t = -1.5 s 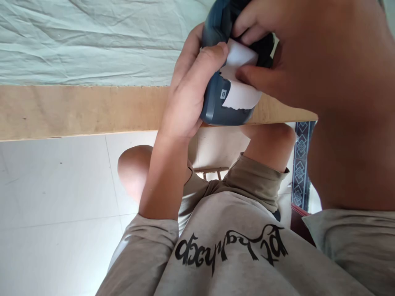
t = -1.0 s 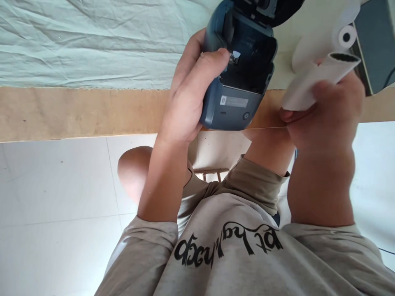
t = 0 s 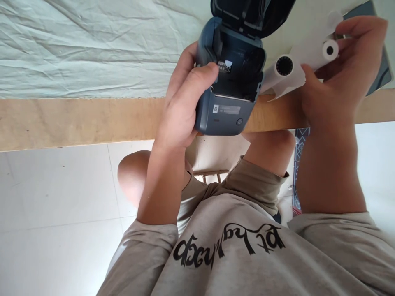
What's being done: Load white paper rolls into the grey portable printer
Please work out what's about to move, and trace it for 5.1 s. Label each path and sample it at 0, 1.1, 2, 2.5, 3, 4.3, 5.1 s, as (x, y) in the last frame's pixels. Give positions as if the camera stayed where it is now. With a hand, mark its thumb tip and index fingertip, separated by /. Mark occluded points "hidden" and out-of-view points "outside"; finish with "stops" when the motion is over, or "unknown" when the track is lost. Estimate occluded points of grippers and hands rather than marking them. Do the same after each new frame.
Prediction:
grey portable printer: (232, 76) (232, 71) (233, 77) (233, 72) (236, 75) (231, 78) (244, 69)
white paper roll with narrow core: (321, 55) (328, 82) (250, 61) (236, 86) hidden hidden (240, 99)
left hand: (212, 68)/(229, 55) (209, 68)/(227, 49) (211, 64)/(223, 47) (229, 108)/(212, 26) (230, 113)/(219, 26) (215, 57)/(210, 83) (212, 68)/(223, 63)
right hand: (300, 79)/(324, 39) (313, 98)/(343, 58) (253, 82)/(251, 66) unknown

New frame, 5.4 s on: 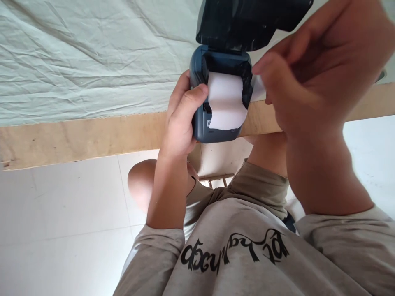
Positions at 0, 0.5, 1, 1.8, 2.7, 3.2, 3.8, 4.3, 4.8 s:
white paper roll with wide black core: (258, 87) (258, 87) (258, 87) (258, 87) (262, 97) (265, 103) (219, 82) (223, 103) hidden
white paper roll with narrow core: (225, 94) (225, 95) (258, 84) (309, 66) stops
left hand: (197, 80)/(211, 79) (205, 73)/(211, 79) (200, 60)/(211, 82) (199, 67)/(211, 78) (190, 52)/(222, 77) (192, 38)/(216, 59) (206, 75)/(213, 81) (218, 121)/(202, 56) (222, 102)/(220, 67)
right hand: (265, 56)/(278, 71) (222, 97)/(224, 71) unknown

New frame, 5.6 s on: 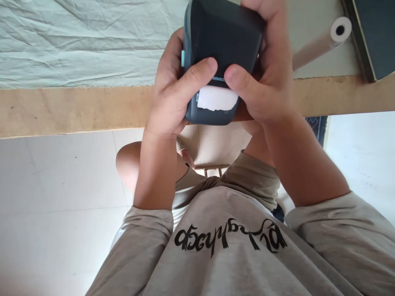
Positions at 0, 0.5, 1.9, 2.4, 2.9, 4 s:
grey portable printer: (221, 62) (219, 86) hidden hidden (209, 87) (218, 73)
left hand: (219, 60)/(215, 41) (212, 71)/(209, 44) unknown
right hand: (228, 71)/(242, 5) (272, 66)/(268, 20) (262, 175)/(266, 174) (263, 178)/(266, 176) (266, 176)/(267, 174) (267, 172)/(264, 172)

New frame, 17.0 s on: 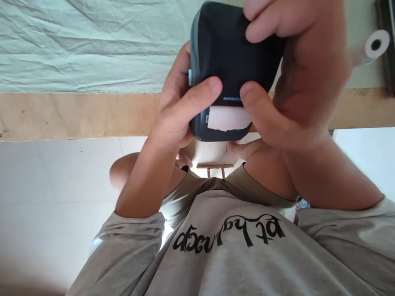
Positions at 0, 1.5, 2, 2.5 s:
grey portable printer: (230, 71) (238, 80) (229, 80) (240, 77)
white paper roll with wide black core: hidden (240, 80) (231, 83) hidden
left hand: (217, 64)/(221, 43) (205, 57)/(222, 66) (213, 64)/(234, 58) (213, 62)/(231, 56)

